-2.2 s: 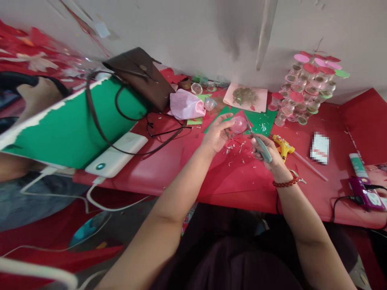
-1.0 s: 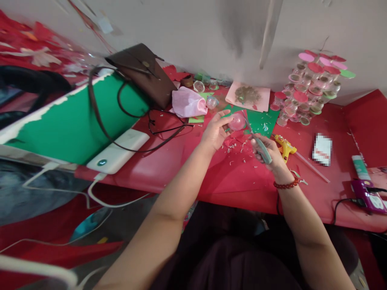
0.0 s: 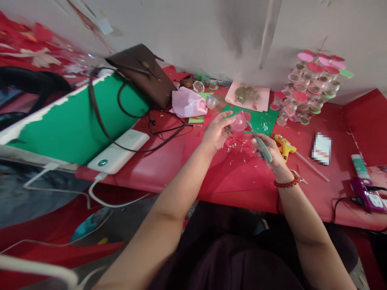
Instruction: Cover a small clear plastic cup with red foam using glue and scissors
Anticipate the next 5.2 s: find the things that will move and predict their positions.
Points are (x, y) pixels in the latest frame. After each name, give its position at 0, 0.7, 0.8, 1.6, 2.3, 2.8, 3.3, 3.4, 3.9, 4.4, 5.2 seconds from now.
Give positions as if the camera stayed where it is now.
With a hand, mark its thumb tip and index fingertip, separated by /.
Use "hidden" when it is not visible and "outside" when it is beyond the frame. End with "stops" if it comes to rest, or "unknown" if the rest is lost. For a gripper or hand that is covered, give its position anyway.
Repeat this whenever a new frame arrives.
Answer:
small clear plastic cup with red foam cover: (239, 122) (240, 123) (240, 124) (239, 120) (240, 122) (240, 122) (238, 120) (237, 120) (237, 120) (236, 119) (233, 117)

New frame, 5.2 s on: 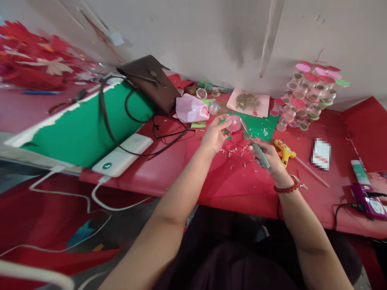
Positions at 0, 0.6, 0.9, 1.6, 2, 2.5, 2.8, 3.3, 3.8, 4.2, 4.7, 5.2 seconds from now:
small clear plastic cup with red foam cover: (234, 123) (238, 127) (238, 127) (237, 126) (235, 126) (226, 121) (229, 122) (229, 123) (228, 121) (233, 126) (240, 131) (227, 127)
grey-green handled scissors: (255, 146) (258, 146) (258, 146) (257, 147) (257, 144) (253, 144) (249, 148) (249, 150) (251, 144) (261, 140) (264, 137) (252, 142)
left hand: (232, 120)/(227, 117) (236, 124)/(231, 120) (237, 124)/(232, 120) (235, 122)/(231, 119) (233, 122)/(230, 119) (221, 113)/(230, 115) (224, 117)/(237, 117) (225, 119)/(236, 119) (222, 116)/(223, 115) (229, 122)/(228, 119) (239, 127)/(235, 127) (225, 121)/(222, 121)
right hand: (248, 147)/(246, 146) (251, 146)/(252, 143) (251, 147)/(251, 144) (250, 146)/(248, 145) (252, 144)/(251, 144) (248, 148)/(251, 145) (248, 154)/(252, 146) (248, 156)/(253, 152) (248, 149)/(250, 143) (261, 136)/(257, 139) (263, 135)/(257, 140) (249, 144)/(249, 142)

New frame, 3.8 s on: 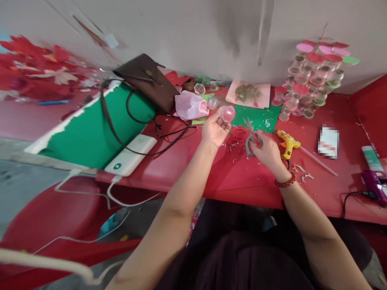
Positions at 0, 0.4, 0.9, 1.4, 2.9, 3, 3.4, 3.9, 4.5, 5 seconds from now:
small clear plastic cup with red foam cover: (227, 114) (233, 119) (240, 124) (227, 120) (217, 116) (220, 117) (224, 118) (225, 120) (244, 142) (271, 182)
grey-green handled scissors: (252, 137) (262, 131) (265, 128) (253, 135) (240, 111) (241, 113) stops
left hand: (220, 110)/(221, 109) (228, 115)/(227, 112) (239, 120)/(234, 120) (224, 115)/(221, 116) (212, 110)/(212, 112) (215, 111)/(214, 113) (220, 111)/(219, 114) (222, 112)/(220, 114) (248, 142)/(246, 136) (188, 168)/(181, 159)
right hand: (249, 142)/(252, 135) (262, 128)/(258, 131) (263, 126)/(258, 132) (250, 136)/(250, 134) (246, 116)/(243, 110) (247, 113)/(243, 109) (261, 153)/(263, 143) (240, 168)/(239, 158) (246, 141)/(249, 129) (272, 175)/(276, 162)

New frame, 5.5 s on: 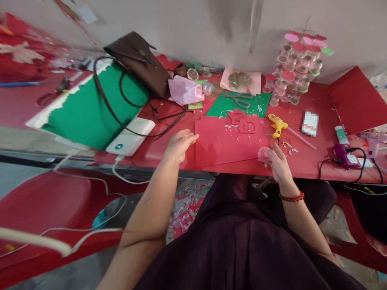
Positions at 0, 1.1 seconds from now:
left hand: (199, 135)/(193, 130) (213, 139)/(208, 135)

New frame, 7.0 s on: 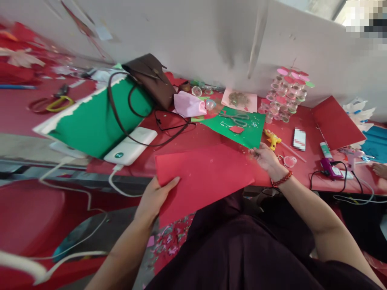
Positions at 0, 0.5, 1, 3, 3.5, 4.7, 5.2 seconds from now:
grey-green handled scissors: (234, 118) (234, 118) (235, 120) (193, 108) stops
red foam sheet: (203, 179) (233, 136) stops
green foam sheet: (237, 127) (236, 130) (239, 132) (197, 167) (142, 172) (101, 194) (129, 163)
small square red foam scrap: (237, 129) (237, 129) (237, 129) (202, 176) (150, 210) hidden hidden
left hand: (182, 178)/(176, 176) (203, 124)/(199, 116) (227, 120)/(228, 120) (165, 170)/(165, 154) (112, 190)/(112, 169) (65, 228)/(58, 220) (91, 163)/(84, 153)
right hand: (251, 148)/(258, 143) (250, 151)/(256, 147) (250, 152)/(254, 150) (237, 198)/(237, 187) (193, 225)/(196, 221) (177, 201)/(180, 202) (189, 181)/(197, 193)

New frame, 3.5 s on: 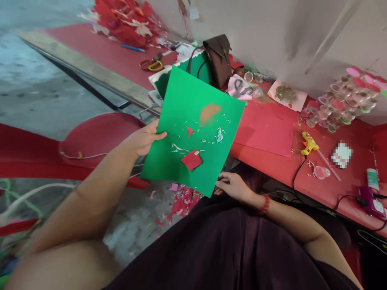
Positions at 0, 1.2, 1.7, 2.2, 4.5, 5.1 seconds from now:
small clear plastic cup with red foam cover: (322, 172) (322, 172) (322, 172) (322, 172) (322, 172) (294, 139)
green foam sheet: (192, 131) (163, 138) (188, 121) (253, 139) (273, 129) (273, 129)
left hand: (172, 136)/(175, 123) (144, 150)/(141, 143) (169, 112)/(166, 104) (242, 120)/(246, 109) (278, 118)/(279, 120) (300, 140)/(300, 135)
right hand: (214, 185)/(217, 184) (205, 165)/(207, 167) (221, 151)/(224, 163) (287, 138)/(288, 144) (318, 169)/(319, 161) (294, 150)/(297, 139)

